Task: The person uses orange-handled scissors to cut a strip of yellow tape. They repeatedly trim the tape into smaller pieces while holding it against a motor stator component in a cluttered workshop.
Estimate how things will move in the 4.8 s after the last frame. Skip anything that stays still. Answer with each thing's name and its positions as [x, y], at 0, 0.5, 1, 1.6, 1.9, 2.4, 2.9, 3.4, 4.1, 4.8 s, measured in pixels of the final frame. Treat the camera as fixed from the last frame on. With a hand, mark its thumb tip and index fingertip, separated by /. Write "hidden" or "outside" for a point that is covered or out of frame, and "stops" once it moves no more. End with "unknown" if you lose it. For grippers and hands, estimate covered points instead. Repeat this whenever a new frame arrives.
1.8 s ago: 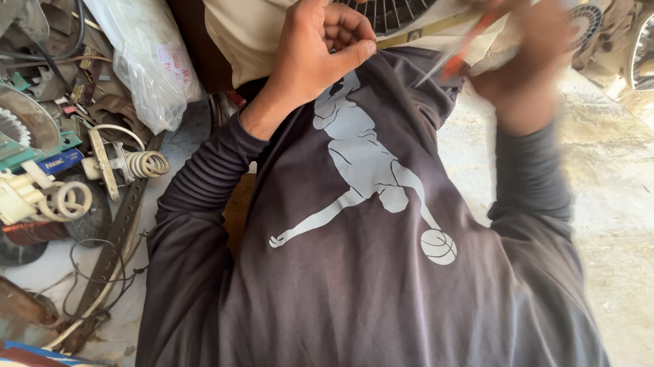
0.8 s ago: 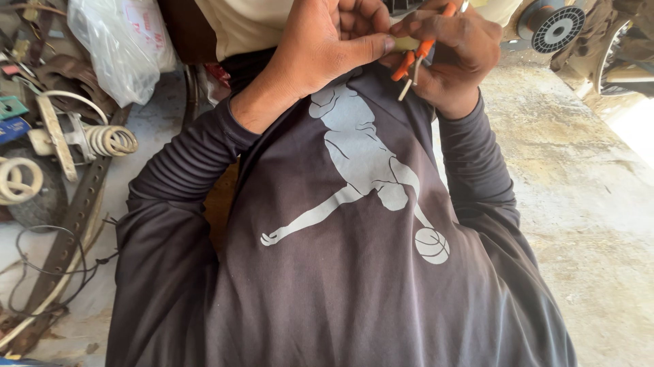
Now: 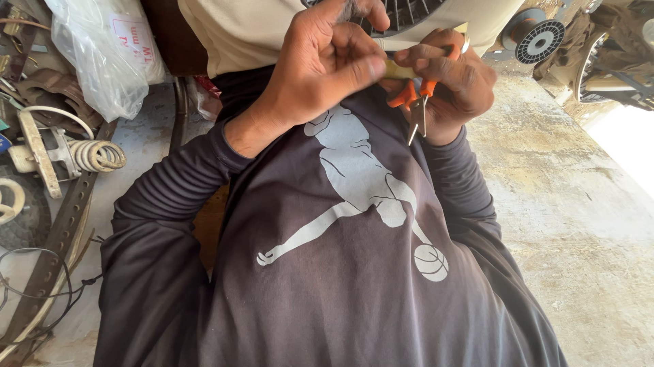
orange-handled scissors: [419, 97] [419, 97] [414, 119] [406, 116] [403, 109] [403, 103] [401, 103] [408, 93] [485, 23] [496, 56]
yellow tape strip: [401, 69] [409, 67] [491, 14] [471, 8] [482, 16] [487, 17] [479, 13] outside [440, 37] [438, 75]
left hand: [379, 65]/[375, 23] [386, 64]/[377, 18] [397, 42]/[355, 13] [386, 36]/[351, 0] [390, 42]/[349, 22] [390, 42]/[353, 25] [387, 42]/[348, 26] [370, 28]/[336, 23] [349, 34]/outside [387, 56]/[387, 8]
right hand: [382, 77]/[419, 64] [384, 87]/[429, 61] [399, 158]/[389, 120] [389, 149]/[383, 117] [384, 142]/[381, 111] [382, 137]/[380, 109] [385, 137]/[382, 114] [393, 125]/[394, 108] [489, 27]/[498, 12] [473, 82]/[486, 39]

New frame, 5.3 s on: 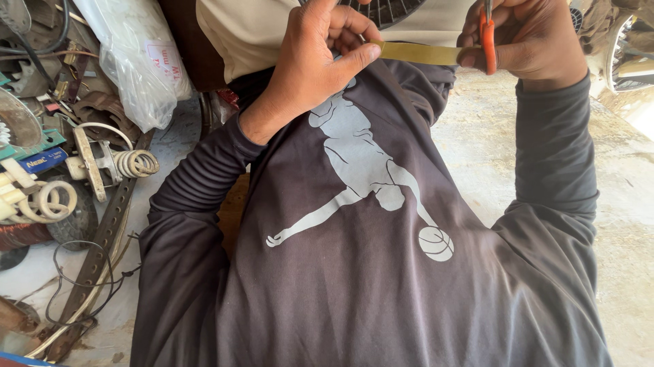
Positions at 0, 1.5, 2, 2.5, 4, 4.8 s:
orange-handled scissors: [488, 33] [399, 64] [502, 79] [387, 77] [382, 77] [433, 17]
yellow tape strip: [421, 53] [376, 31] [422, 9] outside outside [402, 18]
left hand: [376, 45]/outside [367, 29]/outside [364, 19]/outside [359, 15]/outside [355, 22]/[323, 14] [305, 24]/outside
right hand: [469, 64]/[479, 19] [376, 46]/[400, 34] [413, 84]/[462, 40] [369, 114]/[365, 83] [373, 112]/[370, 95] [451, 3]/[448, 5]

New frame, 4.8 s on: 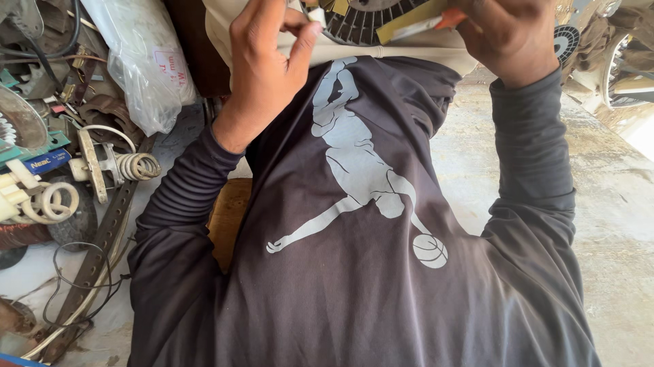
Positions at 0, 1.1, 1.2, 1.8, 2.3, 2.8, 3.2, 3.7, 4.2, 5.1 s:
orange-handled scissors: [441, 20] [471, 29] [474, 47] [405, 60] [403, 53] [402, 53] [533, 78] [397, 96] [393, 96] [438, 8]
yellow tape strip: [411, 20] [423, 52] [427, 47] [390, 41] [390, 39] [392, 28] [456, 18] outside [456, 7] [399, 17]
left hand: [316, 25]/outside [383, 44]/[375, 11] [383, 41]/[373, 9] [372, 31]/[371, 7] [382, 29]/outside [391, 37]/[381, 28] [375, 44]/[347, 21] [370, 46]/[326, 31] [368, 46]/[327, 33] [323, 27]/[327, 0]
right hand: [459, 7]/[456, 9] [461, 58]/[474, 24] [455, 38]/[491, 13] [383, 40]/[409, 32] [380, 35]/[403, 24] [393, 34]/[404, 21] [436, 92]/[473, 47] [384, 139]/[376, 105] [380, 128]/[375, 102] [449, 20]/outside

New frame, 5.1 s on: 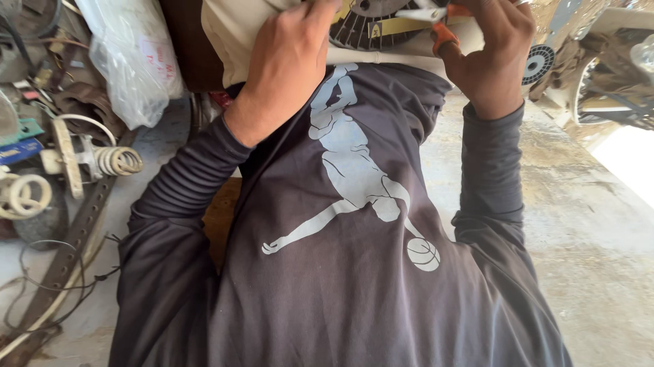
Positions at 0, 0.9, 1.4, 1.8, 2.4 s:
orange-handled scissors: [439, 20] [461, 56] [457, 53] [391, 89] [399, 79]
yellow tape strip: [401, 25] [414, 76] [417, 73] [386, 56] [385, 54]
left hand: [326, 29]/[332, 3] [382, 70]/[392, 37] [382, 74]/[386, 36] [392, 69]/[386, 28] [381, 54]/[371, 17]
right hand: [448, 33]/[458, 8] [456, 90]/[452, 61] [452, 83]/[456, 51] [386, 81]/[402, 66] [384, 68]/[401, 54]

